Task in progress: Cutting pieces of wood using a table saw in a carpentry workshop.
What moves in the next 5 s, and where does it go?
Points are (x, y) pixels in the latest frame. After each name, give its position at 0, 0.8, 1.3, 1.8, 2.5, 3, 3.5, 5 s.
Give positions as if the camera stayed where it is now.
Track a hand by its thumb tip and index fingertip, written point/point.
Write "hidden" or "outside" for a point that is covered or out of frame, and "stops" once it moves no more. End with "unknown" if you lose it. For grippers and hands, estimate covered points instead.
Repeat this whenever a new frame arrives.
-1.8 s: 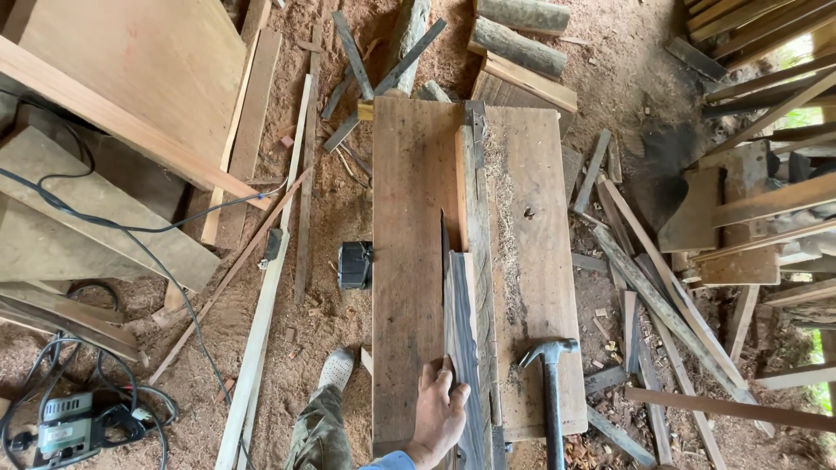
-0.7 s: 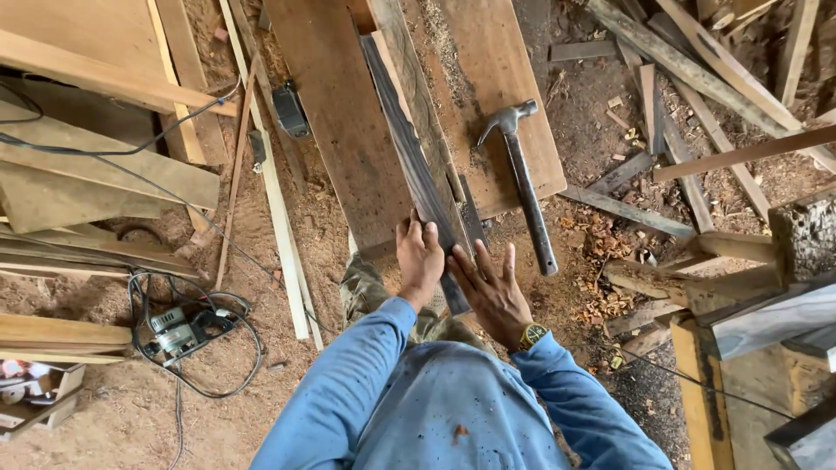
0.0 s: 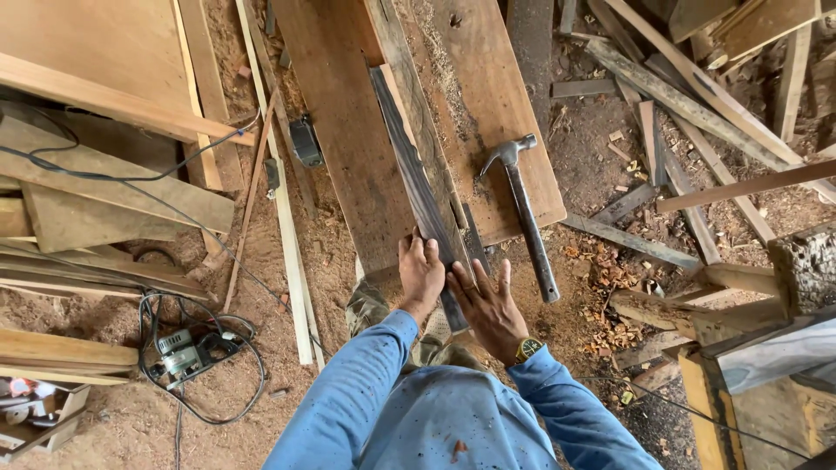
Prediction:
dark striped wooden board: (418, 196) (417, 182) (415, 175) (410, 170) (412, 165) (411, 152) (407, 138) (388, 100)
left hand: (430, 241)/(418, 227) (428, 227)/(422, 226) (424, 218)/(418, 213) (420, 212)/(412, 206) (431, 257)/(419, 238) (430, 246)/(418, 229) (426, 231)/(416, 217) (385, 254)/(378, 261)
right hand: (470, 311)/(452, 272) (466, 293)/(449, 262) (463, 286)/(445, 252) (466, 278)/(441, 244) (454, 268)/(442, 237) (452, 256)/(442, 225) (450, 245)/(438, 214) (444, 234)/(424, 170)

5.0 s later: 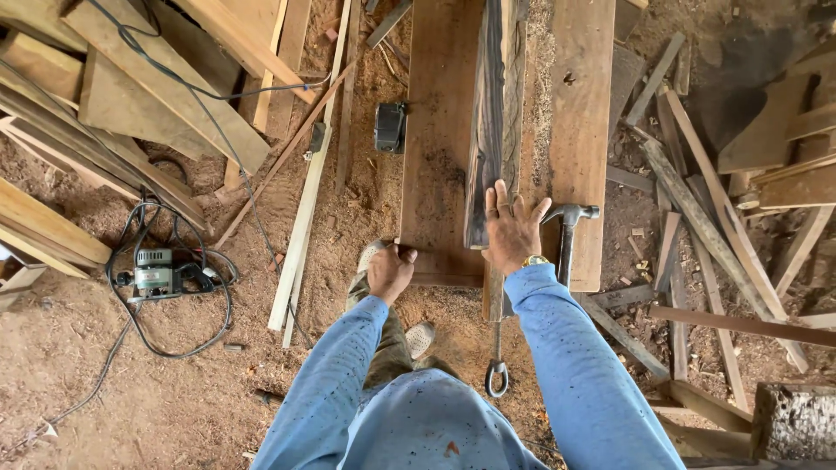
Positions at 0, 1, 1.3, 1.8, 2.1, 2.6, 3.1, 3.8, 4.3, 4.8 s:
dark striped wooden board: (489, 111) (482, 90) (480, 85) (480, 92) (481, 94) (481, 90) (480, 77) (481, 78) (481, 71) (481, 65)
left hand: (413, 250)/(401, 253) (414, 250)/(406, 256) (414, 251)/(405, 257) (413, 255)/(404, 261) (412, 256)/(405, 260) (411, 257)/(403, 263) (412, 258)/(403, 264) stops
right hand: (484, 254)/(493, 188) (488, 224)/(494, 159) (486, 221)/(493, 152) (484, 222)/(491, 154) (486, 214)/(493, 148) (486, 202)/(493, 133) (487, 189)/(491, 121) (486, 180)/(493, 114) (484, 174)/(493, 106) (486, 164)/(492, 97)

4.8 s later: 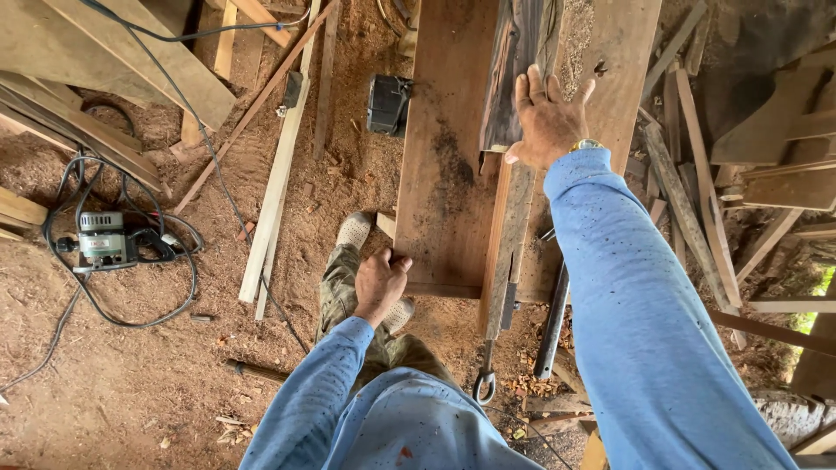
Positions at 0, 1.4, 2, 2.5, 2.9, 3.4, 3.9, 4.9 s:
dark striped wooden board: (517, 33) outside outside (437, 181) (414, 354) (457, 308) (470, 325) (487, 318)
left hand: (408, 258)/(397, 264) (402, 262)/(394, 265) (411, 250)/(391, 238) (393, 132)/(379, 72) (351, 300)/(346, 278) (486, 349)/(455, 331) (489, 335)/(451, 313) (482, 304)/(473, 278)
right hand: (505, 158)/(524, 76) (514, 38)/outside outside (479, 197)/(456, 169) (504, 436)/(469, 354) (396, 436)/(429, 397) (439, 458)/(449, 423) (476, 448)/(481, 415)

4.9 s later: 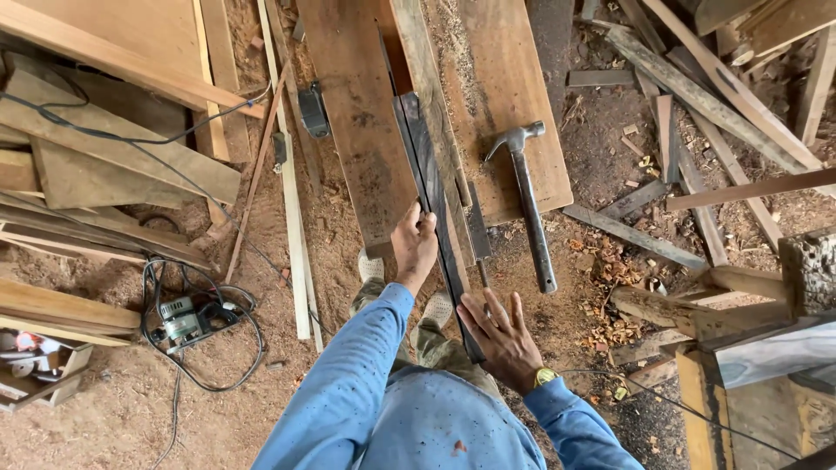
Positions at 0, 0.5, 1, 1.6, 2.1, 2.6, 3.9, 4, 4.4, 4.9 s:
dark striped wooden board: (438, 222) (439, 206) (430, 197) (422, 179) (422, 163) (419, 145) (411, 113) (413, 110) (411, 106) (405, 85)
left hand: (431, 214)/(420, 198) (430, 201)/(415, 188) (420, 186)/(406, 175) (421, 188)/(411, 179) (439, 242)/(435, 249) (437, 222)/(432, 231) (406, 225)/(390, 220) (397, 228)/(369, 219) (392, 232)/(366, 223) (391, 234)/(366, 225)
right hand: (477, 341)/(461, 304) (478, 334)/(466, 288) (472, 331)/(456, 271) (463, 319)/(452, 252) (469, 272)/(448, 238) (470, 261)/(445, 221) (465, 241)/(440, 181) (461, 243)/(440, 179) (454, 244)/(437, 171) (452, 231)/(433, 158)

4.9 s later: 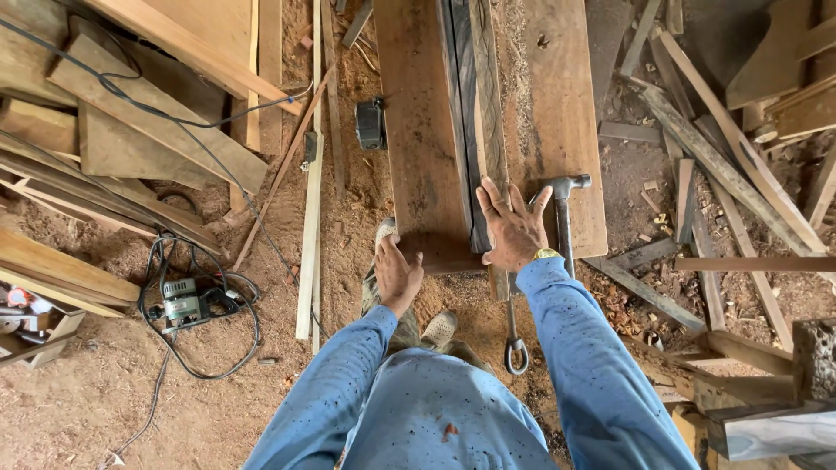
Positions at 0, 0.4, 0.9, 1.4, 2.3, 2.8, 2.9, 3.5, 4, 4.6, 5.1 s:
dark striped wooden board: (466, 112) (463, 100) (462, 87) (461, 80) (455, 49) (451, 42) (451, 42) (450, 31) (452, 27) (453, 15) outside
thin dark wood offcut: hidden hidden hidden hidden hidden hidden hidden hidden hidden (430, 13) (410, 34)
left hand: (419, 253)/(394, 239) (419, 255)/(395, 241) (418, 258)/(396, 245) (411, 272)/(389, 262) (385, 280)/(366, 278) (373, 300)/(356, 300) (373, 299)/(355, 300) (368, 305)/(352, 310) stops
right hand: (485, 262)/(480, 188) (486, 253)/(479, 179) (483, 238)/(478, 163) (483, 221)/(476, 143) (478, 189)/(471, 107) (475, 183)/(469, 105) (474, 181)/(468, 102) (476, 171)/(468, 91) (476, 164)/(469, 85) (478, 151)/(471, 73) (477, 129)/(466, 55)

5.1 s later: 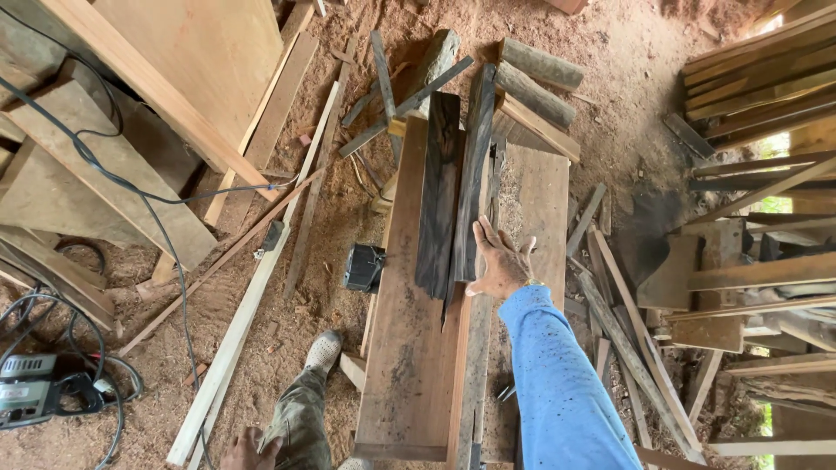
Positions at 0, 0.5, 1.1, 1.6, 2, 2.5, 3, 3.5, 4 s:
dark striped wooden board: (474, 170) (477, 131) (477, 131) (472, 132) (504, 159) (557, 185) (441, 355) outside outside
thin dark wood offcut: (438, 193) (438, 193) (438, 193) (428, 194) (367, 161) (467, 73) hidden hidden hidden
left hand: (279, 439)/(257, 433) (285, 422)/(265, 411) (402, 221)/(384, 202) (448, 192)/(407, 139) (372, 129)/(357, 101) (480, 150)/(471, 149) (491, 415)/(470, 355) outside outside
right hand: (469, 294)/(477, 222) (475, 251)/(480, 179) (471, 194)/(496, 159) (475, 188)/(496, 179) (528, 180)/(517, 187) (593, 337)/(575, 307) (447, 466)/(440, 431) outside outside

